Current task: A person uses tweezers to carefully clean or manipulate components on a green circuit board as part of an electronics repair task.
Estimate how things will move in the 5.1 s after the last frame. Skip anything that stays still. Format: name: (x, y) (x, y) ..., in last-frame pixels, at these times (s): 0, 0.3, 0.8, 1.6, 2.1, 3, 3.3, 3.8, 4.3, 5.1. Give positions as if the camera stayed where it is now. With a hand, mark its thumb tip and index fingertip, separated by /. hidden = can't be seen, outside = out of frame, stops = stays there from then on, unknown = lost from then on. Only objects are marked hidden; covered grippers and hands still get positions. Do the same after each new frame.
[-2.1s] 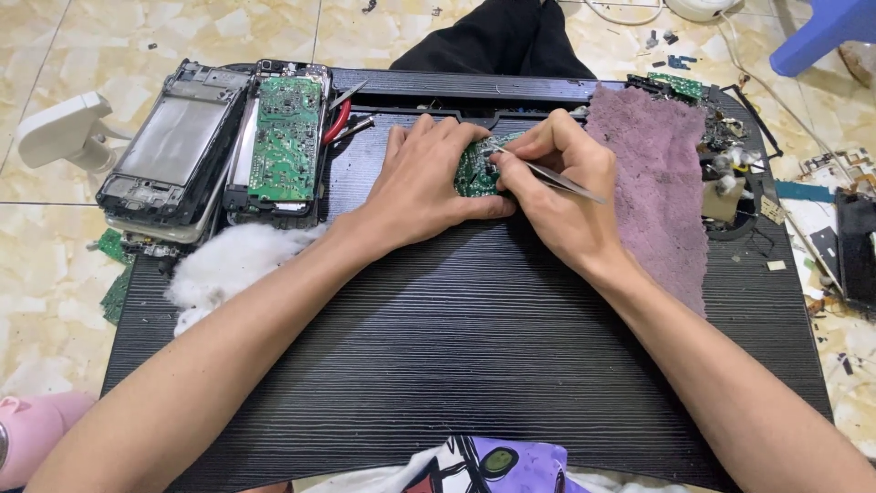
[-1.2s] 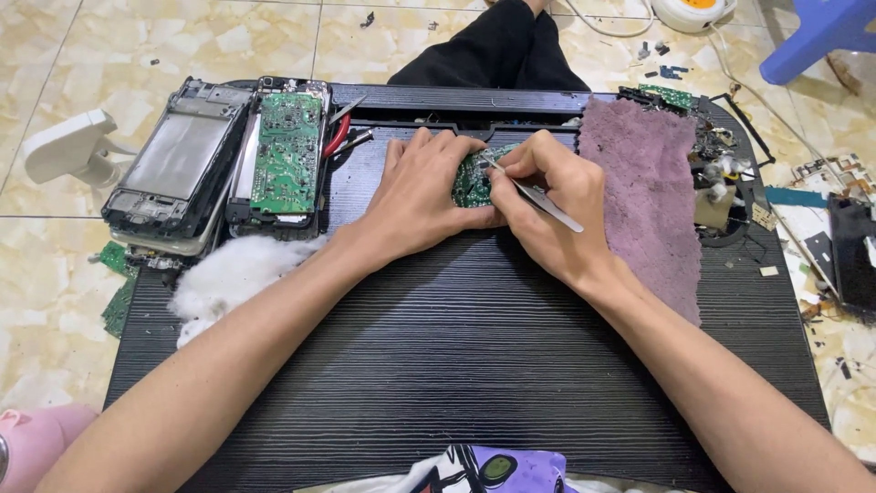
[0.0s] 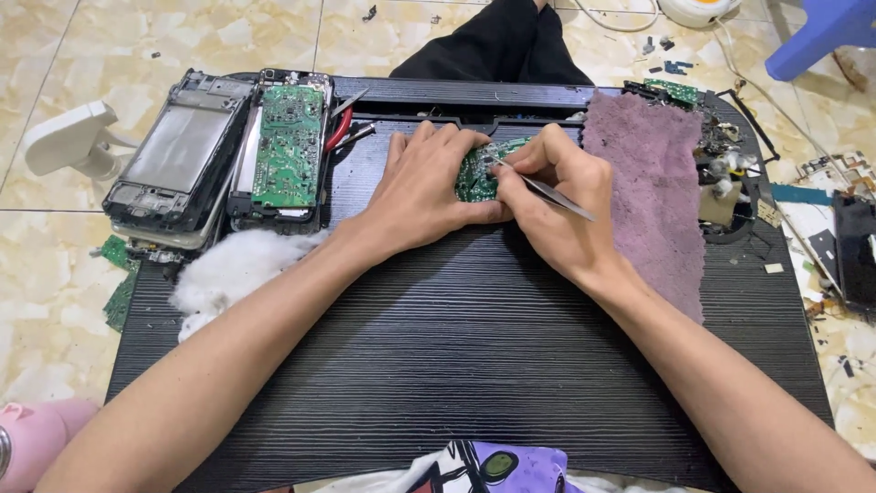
metal tweezers: (543, 189) (542, 186) (542, 188) (544, 184) (542, 185) (546, 172) (552, 170) (551, 165) (554, 163) (557, 169)
right hand: (507, 166)/(519, 171) (504, 165)/(516, 167) (503, 162)/(516, 167) (507, 166)/(516, 170) (499, 163)/(512, 169) (500, 162)/(503, 154) (505, 158)/(510, 152) (501, 156)/(504, 147) (506, 157)/(511, 147) (510, 161)/(518, 150)

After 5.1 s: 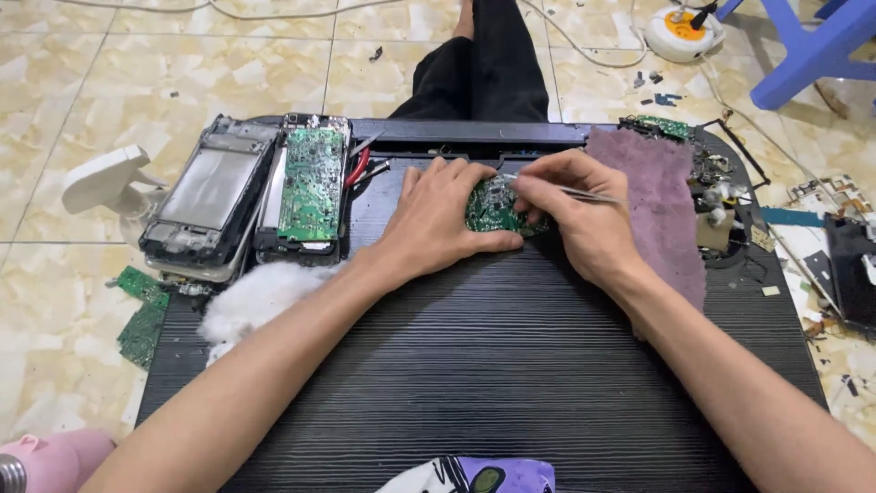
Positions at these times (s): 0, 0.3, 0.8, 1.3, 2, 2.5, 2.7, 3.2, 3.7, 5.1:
right hand: (518, 182)/(525, 172) (511, 195)/(523, 175) (508, 197)/(518, 178) (500, 193)/(511, 180) (504, 191)/(521, 183) (503, 192)/(520, 184) (504, 193)/(521, 185) (506, 192)/(525, 186) (502, 195)/(517, 186) (511, 179)/(529, 172)

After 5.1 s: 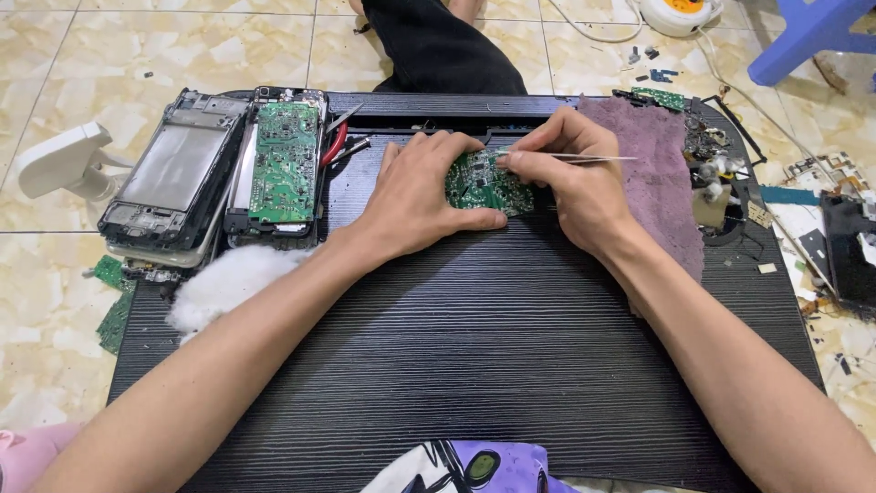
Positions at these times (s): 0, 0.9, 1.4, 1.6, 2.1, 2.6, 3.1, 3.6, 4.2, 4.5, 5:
right hand: (501, 157)/(520, 149) (500, 165)/(533, 161) stops

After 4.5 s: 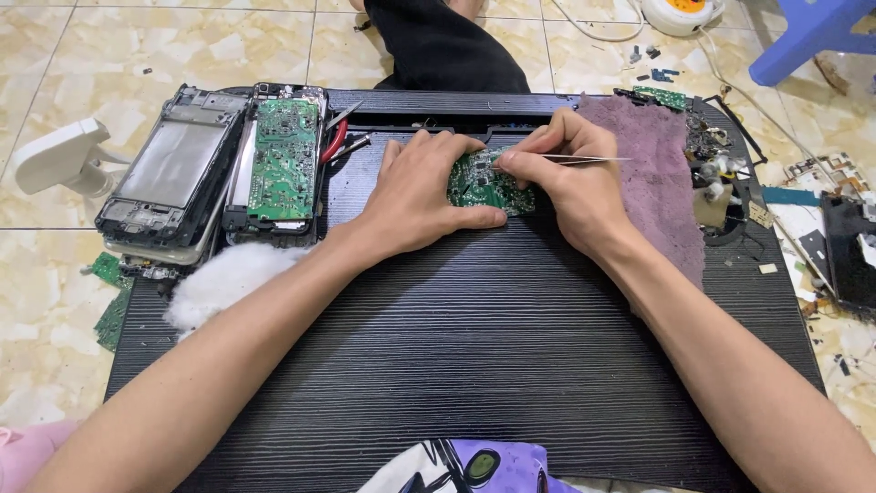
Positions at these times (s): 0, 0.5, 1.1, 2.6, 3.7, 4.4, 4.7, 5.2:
small green circuit board: (487, 182) (488, 181) (487, 182) (487, 181) (475, 122) (488, 145) (484, 150) (458, 152)
metal tweezers: (561, 157) (555, 159) (562, 159) (564, 157) (613, 135) (606, 137) (603, 139) (594, 140)
left hand: (502, 223)/(479, 153) (501, 223)/(478, 153) (500, 223)/(478, 152) (500, 222)/(477, 152) (461, 137)/(467, 121) (459, 154)/(476, 142) (460, 151)/(480, 148) (451, 163)/(448, 121)
right hand: (499, 158)/(534, 157) (499, 160)/(532, 159) (501, 158)/(533, 157) (500, 156)/(533, 157) (587, 97)/(596, 101) (575, 100)/(582, 104) (572, 102)/(579, 106) (561, 107)/(557, 112)

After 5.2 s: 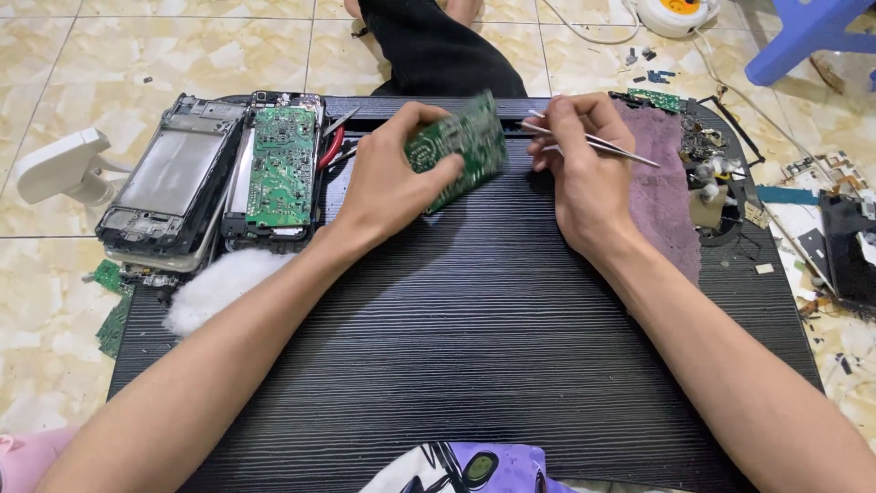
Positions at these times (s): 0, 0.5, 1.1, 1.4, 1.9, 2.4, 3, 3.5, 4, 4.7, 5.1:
small green circuit board: (456, 153) (484, 175) stops
metal tweezers: (591, 140) (567, 152) (564, 152) (559, 153) (561, 152) (561, 150) (563, 148) (559, 148) (555, 151) (558, 153) (547, 154)
left hand: (448, 164)/(446, 123) (499, 214)/(477, 142) (492, 218)/(483, 143) stops
right hand: (557, 108)/(554, 113) (505, 153)/(526, 141) (503, 150)/(535, 150) (494, 154)/(527, 152) (496, 151)/(528, 153) (500, 149)/(532, 151) (504, 144)/(534, 146) (502, 143)/(531, 146) (499, 144)/(527, 146) (500, 145)/(531, 149) (497, 151)/(523, 148)

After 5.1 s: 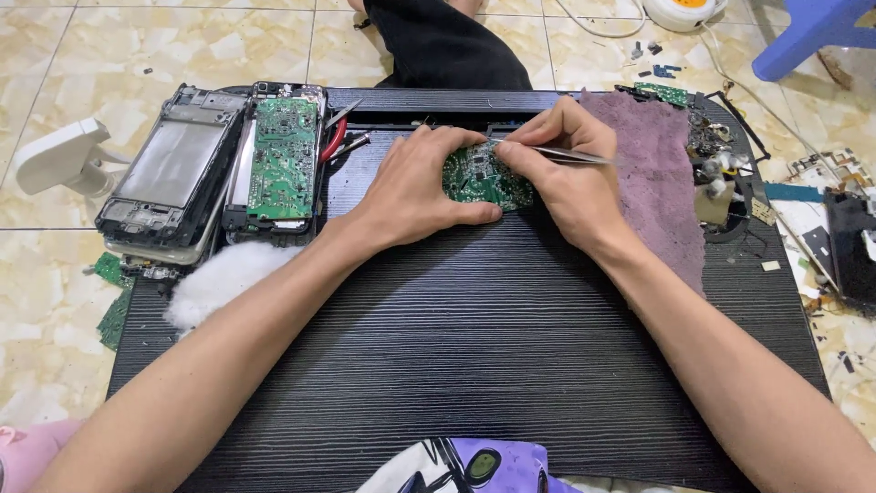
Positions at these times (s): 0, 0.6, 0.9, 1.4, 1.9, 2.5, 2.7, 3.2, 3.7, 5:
small green circuit board: (485, 175) (485, 174) (485, 181) (480, 179) (477, 188) (470, 168) (468, 165) stops
metal tweezers: (550, 151) (553, 161) (556, 132) (557, 125) (567, 118) (558, 133) (570, 127) (569, 129) (565, 129) (562, 130)
left hand: (494, 216)/(483, 142) (492, 218)/(475, 148) (490, 226)/(479, 145) (494, 210)/(480, 143) (477, 207)/(472, 116) (502, 218)/(466, 112) (497, 221)/(472, 110) (492, 225)/(477, 109) (494, 223)/(476, 121) (494, 224)/(484, 129)
right hand: (500, 147)/(526, 145) (489, 152)/(519, 152) (520, 140)/(540, 120) (531, 132)/(537, 118) (535, 119)/(543, 118) (520, 147)/(549, 138) (529, 142)/(552, 135) (526, 142)/(549, 136) stops

